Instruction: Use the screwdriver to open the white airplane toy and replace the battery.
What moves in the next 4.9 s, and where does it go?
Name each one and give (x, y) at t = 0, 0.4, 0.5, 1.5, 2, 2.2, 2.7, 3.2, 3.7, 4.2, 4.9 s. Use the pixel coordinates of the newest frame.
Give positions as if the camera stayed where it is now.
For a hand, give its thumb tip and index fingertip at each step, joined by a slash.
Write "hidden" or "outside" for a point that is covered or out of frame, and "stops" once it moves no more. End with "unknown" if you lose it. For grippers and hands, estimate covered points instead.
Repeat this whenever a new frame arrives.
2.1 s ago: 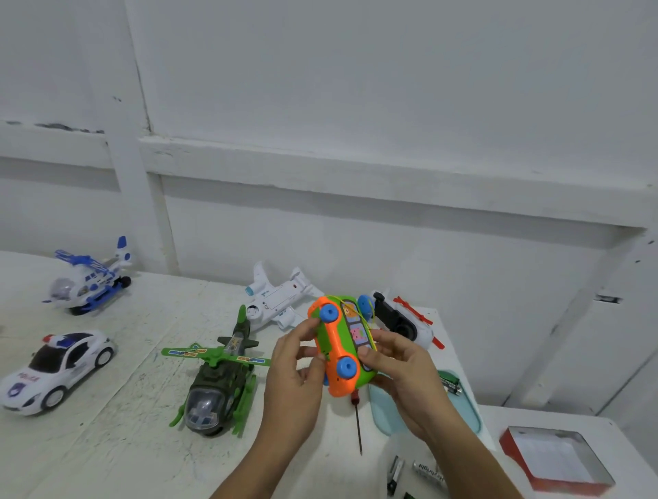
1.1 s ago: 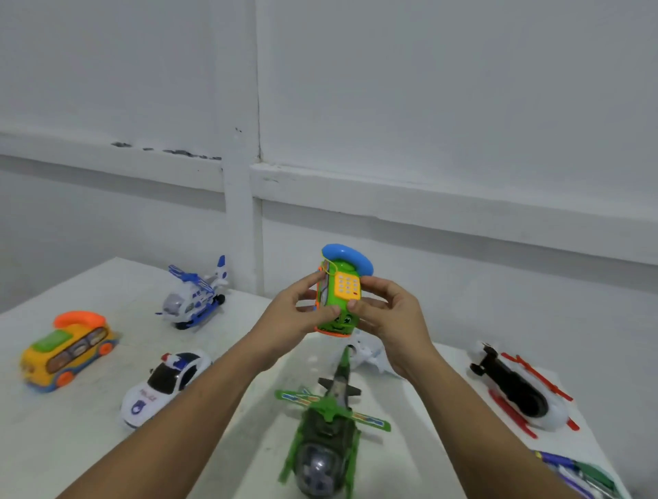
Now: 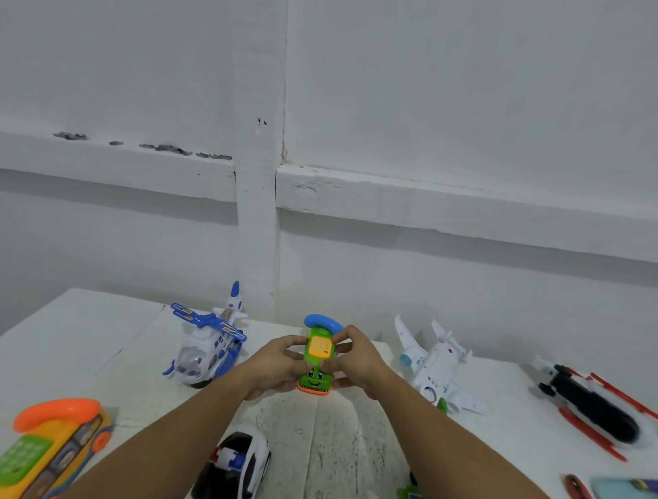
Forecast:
white toy airplane: (438, 368) (438, 368) (438, 368) (437, 368) (456, 343) (485, 334) (593, 361) (651, 439) (649, 463) outside outside
red-handled screwdriver: (578, 489) (578, 489) (578, 489) (578, 489) (578, 489) (578, 489) (578, 489) (578, 489) outside outside outside
white battery cover: (440, 365) (440, 365) (440, 365) (440, 365) (459, 332) (486, 321) (589, 351) (635, 422) (636, 447) (653, 473) outside
left hand: (311, 365)/(311, 343) (311, 367)/(309, 332) (310, 367)/(314, 330) (433, 378)/(428, 345) (455, 357)/(451, 317) (487, 355)/(483, 304) (614, 403)/(592, 310) outside/(620, 384) outside/(630, 413) outside/(646, 440) outside
right hand: (318, 365)/(331, 344) (324, 366)/(331, 343) (329, 367)/(330, 341) (439, 398)/(455, 369) (458, 367)/(469, 333) (492, 361)/(500, 320) (614, 400)/(614, 341) outside outside outside outside

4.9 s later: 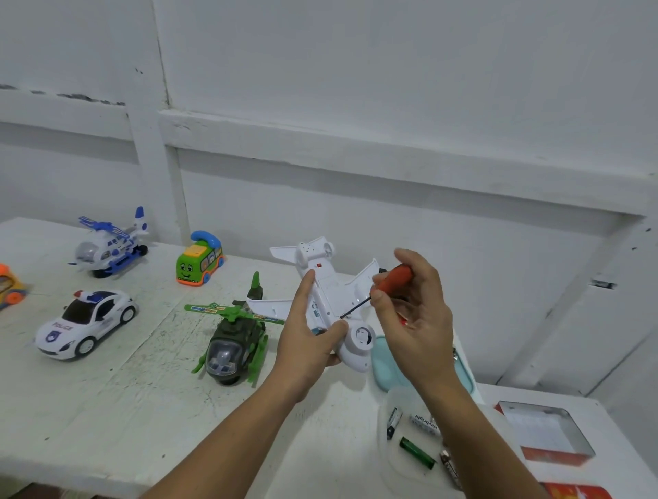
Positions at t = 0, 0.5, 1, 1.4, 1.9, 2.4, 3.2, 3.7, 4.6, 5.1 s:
white toy airplane: (331, 300) (335, 309) (332, 310) (331, 308) (327, 309) (324, 306) (323, 305) (323, 307) (282, 268) (308, 292)
red-handled screwdriver: (377, 292) (370, 298) (366, 298) (367, 295) (394, 299) (397, 313) (411, 295) (367, 314) (359, 371) (410, 322)
white battery cover: (330, 295) (334, 303) (332, 306) (332, 305) (327, 306) (325, 302) (327, 302) (328, 305) (329, 364) hidden
white and black battery: hidden hidden hidden hidden hidden hidden hidden hidden (286, 268) (312, 291)
white and black battery: hidden hidden hidden hidden hidden hidden hidden hidden (279, 269) (305, 292)
left hand: (346, 320)/(315, 265) (351, 326)/(331, 276) (347, 330)/(327, 281) (347, 328)/(325, 278) (341, 334)/(320, 282) (337, 324)/(317, 278) (330, 320)/(313, 277) (332, 327)/(317, 278) (288, 292)/(276, 240) (312, 315)/(306, 260)
right hand: (375, 288)/(397, 251) (378, 278)/(372, 245) (381, 278)/(373, 241) (378, 280)/(381, 232) (378, 305)/(422, 257) (379, 313)/(422, 282) (391, 286)/(432, 255) (341, 319)/(354, 264) (350, 376)/(357, 340) (394, 309)/(428, 288)

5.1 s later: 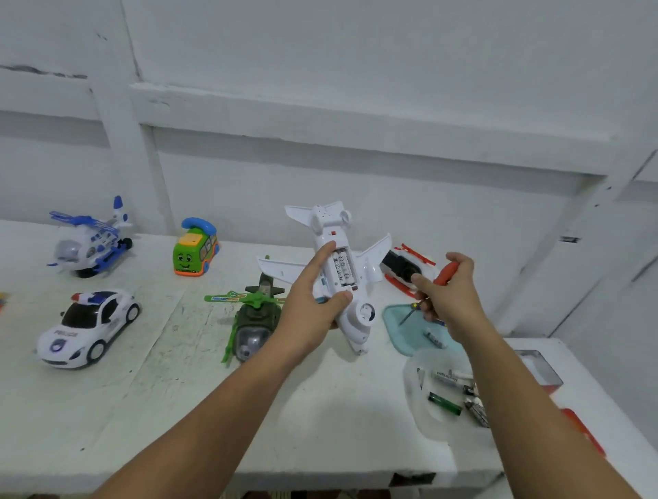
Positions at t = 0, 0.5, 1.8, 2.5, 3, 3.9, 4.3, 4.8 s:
white toy airplane: (342, 271) (430, 298) (475, 344) (473, 341) (478, 346) (476, 348) (476, 346) (480, 349)
red-handled screwdriver: (431, 289) (480, 263) (565, 349) (541, 359) (580, 358) (526, 322) (545, 317) (517, 327)
white and black battery: (347, 269) (434, 297) (479, 344) hidden hidden hidden hidden hidden
white and black battery: (339, 271) (426, 299) (472, 345) (472, 340) hidden hidden hidden hidden
white and black battery: hidden hidden hidden hidden (475, 348) (476, 348) (479, 352) (492, 366)
left hand: (347, 292)/(338, 239) (433, 323)/(424, 267) (472, 370)/(465, 308) (472, 368)/(458, 310) (471, 370)/(467, 313) (469, 369)/(465, 312) (470, 368)/(467, 310) (474, 372)/(474, 313)
right hand: (415, 278)/(443, 257) (465, 263)/(511, 233) (549, 349)/(594, 312) (521, 356)/(576, 332) (559, 355)/(623, 331) (508, 316)/(549, 294) (530, 310)/(566, 273) (501, 321)/(528, 284)

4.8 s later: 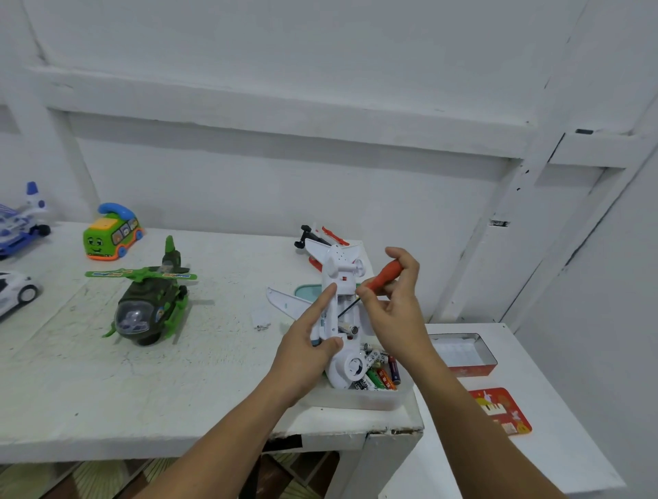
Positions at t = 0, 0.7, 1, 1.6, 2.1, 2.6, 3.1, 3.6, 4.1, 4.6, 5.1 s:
white toy airplane: (343, 314) (343, 313) (342, 311) (328, 304) (277, 258) (235, 205) (241, 209) (254, 221) (268, 236) (273, 244) (273, 242)
red-handled screwdriver: (368, 289) (368, 288) (371, 288) (393, 281) (362, 241) (265, 265) (260, 283) (269, 305) stops
white battery with black lettering: hidden hidden hidden hidden (339, 315) (339, 315) (339, 315) (339, 315) (332, 276) (285, 237) (278, 251)
left hand: (340, 336)/(336, 279) (339, 336)/(334, 280) (337, 336)/(334, 281) (328, 327)/(315, 274) (281, 277)/(260, 229) (237, 223)/(220, 177) (242, 226)/(228, 183) (255, 238)/(240, 195) (271, 254)/(256, 210) (278, 268)/(259, 221) (281, 265)/(262, 219)
right hand: (361, 286)/(382, 249) (361, 281)/(380, 247) (368, 280)/(382, 243) (382, 279)/(416, 248) (354, 250)/(370, 220) (278, 283)/(283, 253) (267, 296)/(274, 272) (322, 303)/(324, 289) (330, 279)/(330, 267) (283, 241)/(281, 230) (281, 246)/(277, 241)

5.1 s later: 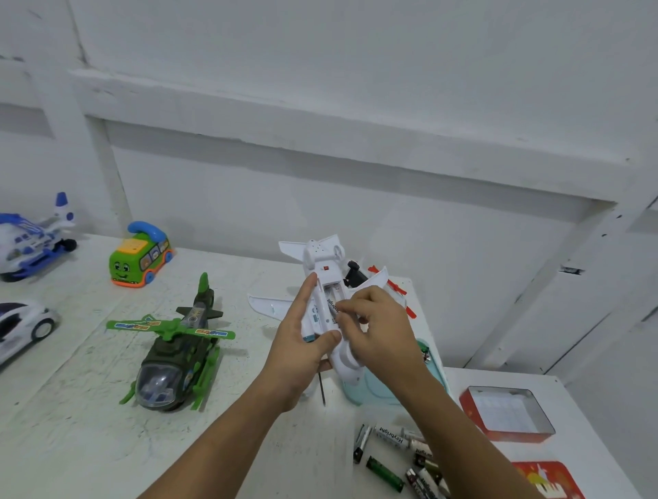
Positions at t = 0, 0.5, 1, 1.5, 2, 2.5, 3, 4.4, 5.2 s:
white toy airplane: (331, 302) (340, 303) (336, 305) (333, 310) (339, 311) (340, 311) (342, 309) (337, 284) (334, 301)
blue battery: (400, 357) (400, 357) (400, 357) (400, 357) (386, 361) (391, 311) (361, 295) (335, 285) (332, 301)
left hand: (339, 333)/(320, 272) (345, 333)/(330, 270) (340, 332)/(323, 274) (338, 333)/(320, 278) (343, 335)/(325, 280) (341, 337)/(327, 280) (345, 336)/(332, 277) (337, 311)/(326, 257) (339, 325)/(319, 274)
right hand: (340, 308)/(334, 298) (349, 302)/(339, 288) (359, 313)/(351, 294) (407, 357)/(390, 342) (396, 364)/(385, 357) (398, 313)/(390, 308) (360, 291)/(367, 279) (338, 292)/(330, 283) (399, 347)/(389, 338)

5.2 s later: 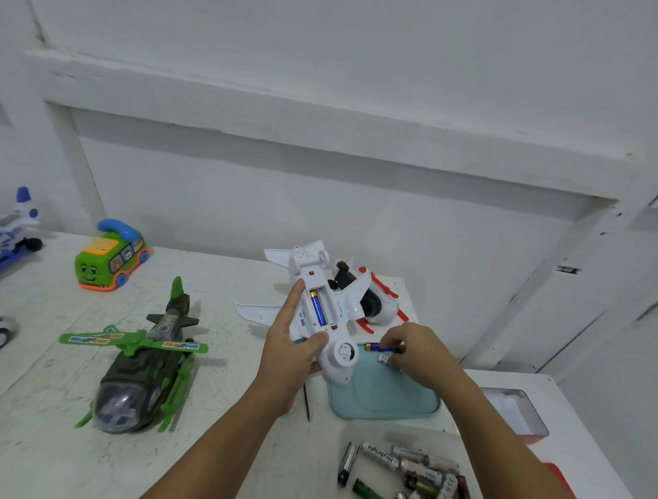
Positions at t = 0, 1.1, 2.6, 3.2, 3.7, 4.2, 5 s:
white toy airplane: (320, 308) (321, 308) (235, 248) (227, 253) (239, 252) (233, 246) (242, 251)
white battery cover: hidden hidden (269, 395) (272, 347) (240, 248) (224, 242) (231, 246)
blue battery: (318, 308) (319, 309) (232, 249) (223, 253) (234, 252) hidden hidden
white battery with black lettering: (386, 360) (327, 304) (220, 250) (203, 252) (217, 248) hidden hidden
left hand: (325, 334)/(303, 278) (327, 337)/(308, 278) (245, 280)/(213, 215) (234, 285)/(207, 219) (248, 286)/(220, 214) (246, 279)/(220, 208) (249, 287)/(230, 216)
right hand: (390, 355)/(380, 345) (326, 309)/(331, 300) (269, 383)/(272, 359) (275, 367)/(286, 337) (251, 264)/(263, 235) (241, 253)/(251, 226) (263, 250)/(255, 234)

